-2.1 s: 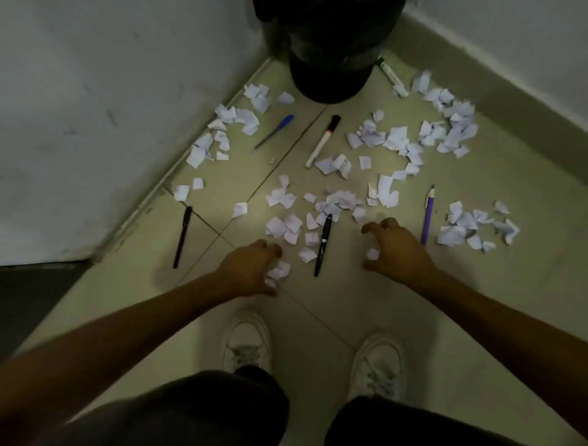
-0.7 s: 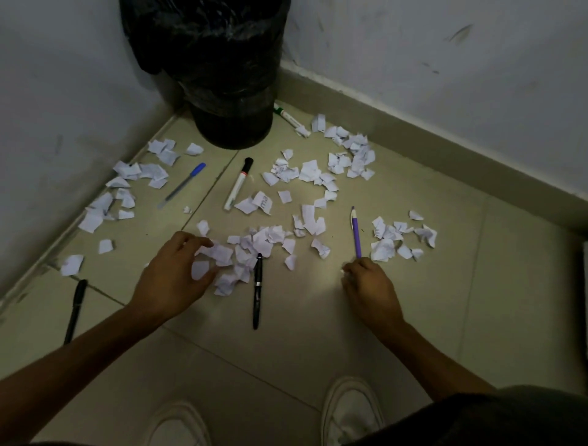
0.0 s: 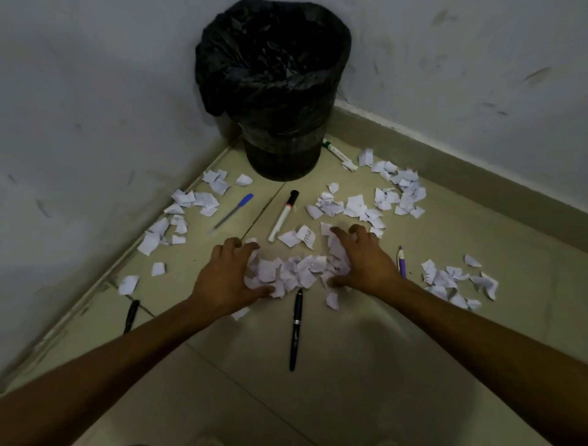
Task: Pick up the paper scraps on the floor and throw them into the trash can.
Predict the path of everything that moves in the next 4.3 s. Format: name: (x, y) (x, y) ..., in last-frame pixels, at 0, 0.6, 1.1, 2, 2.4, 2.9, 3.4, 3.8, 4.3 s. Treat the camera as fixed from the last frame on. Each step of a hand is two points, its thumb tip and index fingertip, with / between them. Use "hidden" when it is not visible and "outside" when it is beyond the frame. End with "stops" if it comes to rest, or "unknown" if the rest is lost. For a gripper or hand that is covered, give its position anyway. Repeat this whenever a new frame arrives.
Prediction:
handful of white paper scraps: (266, 273) (278, 270) (253, 218) (273, 55) hidden hidden hidden hidden hidden
handful of white paper scraps: (329, 265) (301, 265) (316, 205) (300, 52) hidden hidden hidden hidden hidden
handful of white paper scraps: hidden hidden hidden hidden hidden hidden hidden (204, 293) (260, 274)
handful of white paper scraps: hidden hidden (338, 282) (338, 282) (338, 282) (338, 282) (338, 282) (335, 283) (306, 248)
left hand: (272, 291)/(256, 249) (278, 283)/(280, 265) (262, 216)/(261, 211) (251, 44)/(260, 22) (216, 66)/(218, 43) (134, 300)/(132, 286) (141, 291)/(138, 277) (229, 311)/(208, 274) (274, 289)/(257, 246)
right hand: (326, 283)/(334, 227) (302, 271)/(297, 250) (314, 212)/(317, 206) (281, 32)/(280, 17) (294, 81)/(288, 63) (304, 250)/(298, 238) (332, 256)/(330, 247) (331, 302)/(337, 257) (303, 272)/(302, 225)

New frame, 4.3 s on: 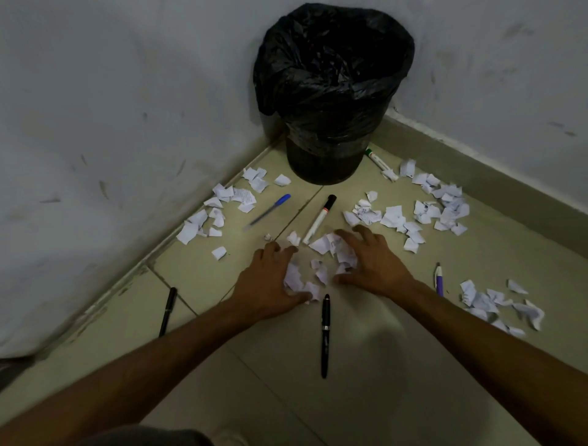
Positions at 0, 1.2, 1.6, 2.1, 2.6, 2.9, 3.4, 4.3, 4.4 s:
handful of white paper scraps: (294, 276) (291, 293) (283, 242) (326, 23) hidden hidden hidden hidden hidden
handful of white paper scraps: (341, 255) (325, 267) (353, 224) (372, 7) hidden hidden hidden hidden hidden
handful of white paper scraps: hidden hidden hidden hidden hidden hidden (202, 219) (230, 229) (220, 243)
handful of white paper scraps: hidden hidden (301, 308) (301, 308) (301, 308) (301, 308) (313, 293) stops
left hand: (307, 292)/(293, 247) (288, 302)/(290, 292) (292, 239)/(297, 237) (328, 31)/(334, 23) (317, 26)/outside (292, 287)/(276, 239) (294, 290)/(293, 262) (214, 245)/(228, 229) (215, 256)/(224, 239)
right hand: (336, 278)/(339, 231) (330, 279)/(323, 271) (352, 228)/(346, 223) (367, 16)/(369, 15) (354, 27)/(344, 13) (353, 248)/(352, 225) (326, 290)/(320, 265) (330, 258)/(323, 245) (329, 257)/(323, 246)

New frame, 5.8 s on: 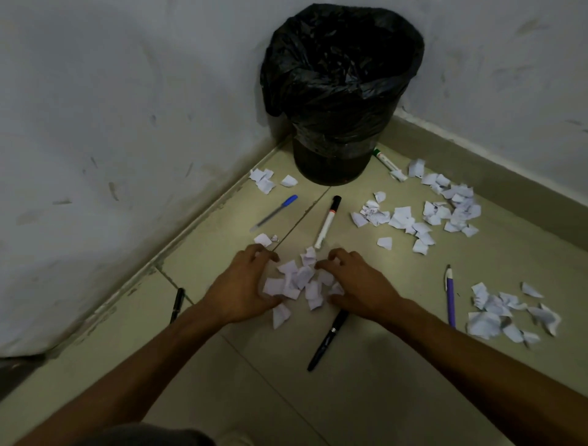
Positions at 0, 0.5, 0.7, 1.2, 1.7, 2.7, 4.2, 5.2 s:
handful of white paper scraps: (277, 284) (238, 298) (255, 278) (279, 276) (285, 209) hidden hidden hidden
handful of white paper scraps: (319, 280) (292, 278) (293, 279) (304, 277) (353, 199) hidden hidden hidden
handful of white paper scraps: hidden hidden hidden hidden (264, 177) (264, 177) (253, 275) (284, 306)
left hand: (286, 301)/(278, 256) (246, 306)/(238, 270) (269, 297)/(259, 250) (276, 280)/(278, 277) (288, 204)/(286, 198) (267, 104)/(275, 93) (270, 323)/(252, 270) (295, 337)/(281, 288)
right hand: (328, 296)/(315, 261) (298, 302)/(279, 269) (299, 299)/(282, 270) (303, 284)/(303, 279) (347, 191)/(346, 187) (373, 104)/(371, 98) (302, 290)/(289, 267) (331, 293)/(318, 278)

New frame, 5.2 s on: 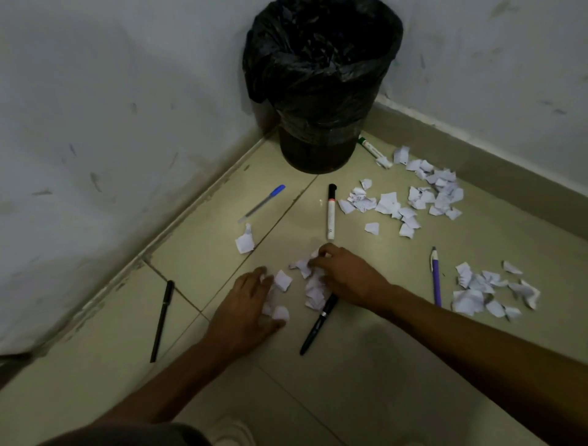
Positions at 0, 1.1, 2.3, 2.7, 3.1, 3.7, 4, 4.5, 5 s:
handful of white paper scraps: (275, 292) (289, 273) (289, 273) (289, 273) (289, 273) (289, 273) (287, 272) (290, 262) (306, 269)
handful of white paper scraps: (484, 291) (484, 314) (390, 330) (390, 330) (390, 330) (385, 311) (373, 284) (354, 253) (353, 250)
left hand: (286, 323)/(271, 276) (300, 288)/(289, 246) (296, 284)/(293, 255) (280, 276)/(289, 254) (274, 285)/(288, 261) (277, 313)/(254, 276) (291, 283)/(274, 251) (305, 283)/(295, 226) (300, 277)/(305, 272)
right hand: (321, 279)/(308, 265) (481, 312)/(484, 301) (536, 329)/(564, 309) (471, 283)/(476, 258) (454, 327)/(451, 312) (378, 341)/(398, 292) (364, 304)/(370, 272) (351, 278)/(350, 231) (349, 259)/(343, 255)

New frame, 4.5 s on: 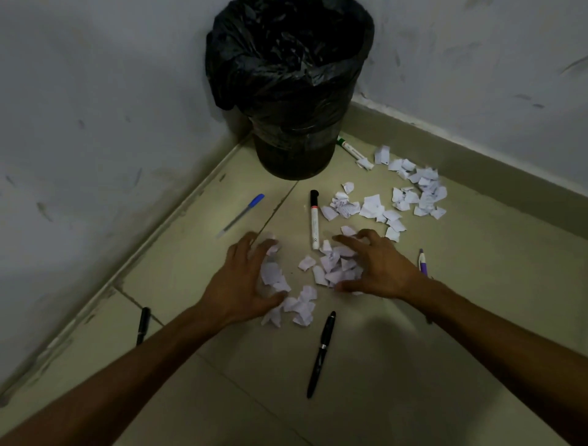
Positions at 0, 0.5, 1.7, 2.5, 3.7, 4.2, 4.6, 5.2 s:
handful of white paper scraps: (273, 278) (290, 282) hidden hidden hidden hidden hidden hidden
handful of white paper scraps: hidden hidden (252, 294) (291, 286) (279, 238) outside hidden hidden
handful of white paper scraps: hidden hidden (380, 258) (340, 277) (351, 245) outside hidden hidden
left hand: (289, 301)/(275, 238) (284, 291)/(290, 285) outside (296, 296)/(293, 271) (293, 233)/(292, 231) (301, 7)/(283, 11) outside (298, 313)/(302, 288)
right hand: (338, 289)/(334, 239) (335, 269)/(328, 265) (313, 14)/outside (343, 286)/(335, 267) (345, 236)/(344, 239) outside (312, 5)/outside (327, 282)/(317, 259)

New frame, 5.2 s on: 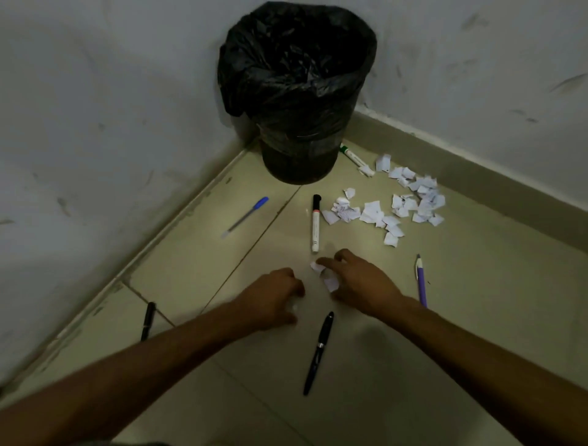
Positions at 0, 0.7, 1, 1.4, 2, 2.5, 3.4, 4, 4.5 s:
handful of white paper scraps: (343, 211) (343, 211) (352, 210) (352, 238) (341, 231) (357, 229) (348, 263) (349, 226) (303, 9)
handful of white paper scraps: (418, 202) (418, 202) (413, 205) (398, 203) (422, 185) (422, 185) (388, 262) (431, 240) (410, 3)
left hand: (297, 311)/(302, 287) (317, 255)/(316, 255) (346, 214)/(347, 212) (355, 238)/(356, 226) (355, 194)/(363, 171) (348, 228)/(356, 206) (355, 282)/(359, 238) (355, 227)/(351, 217) (308, 17)/(302, 9)
right hand: (327, 282)/(318, 260) (367, 236)/(367, 233) (398, 219)/(406, 199) (381, 213)/(382, 194) (391, 188)/(388, 173) (386, 178)/(377, 162) (359, 284)/(356, 240) (388, 236)/(386, 229) (372, 43)/(374, 37)

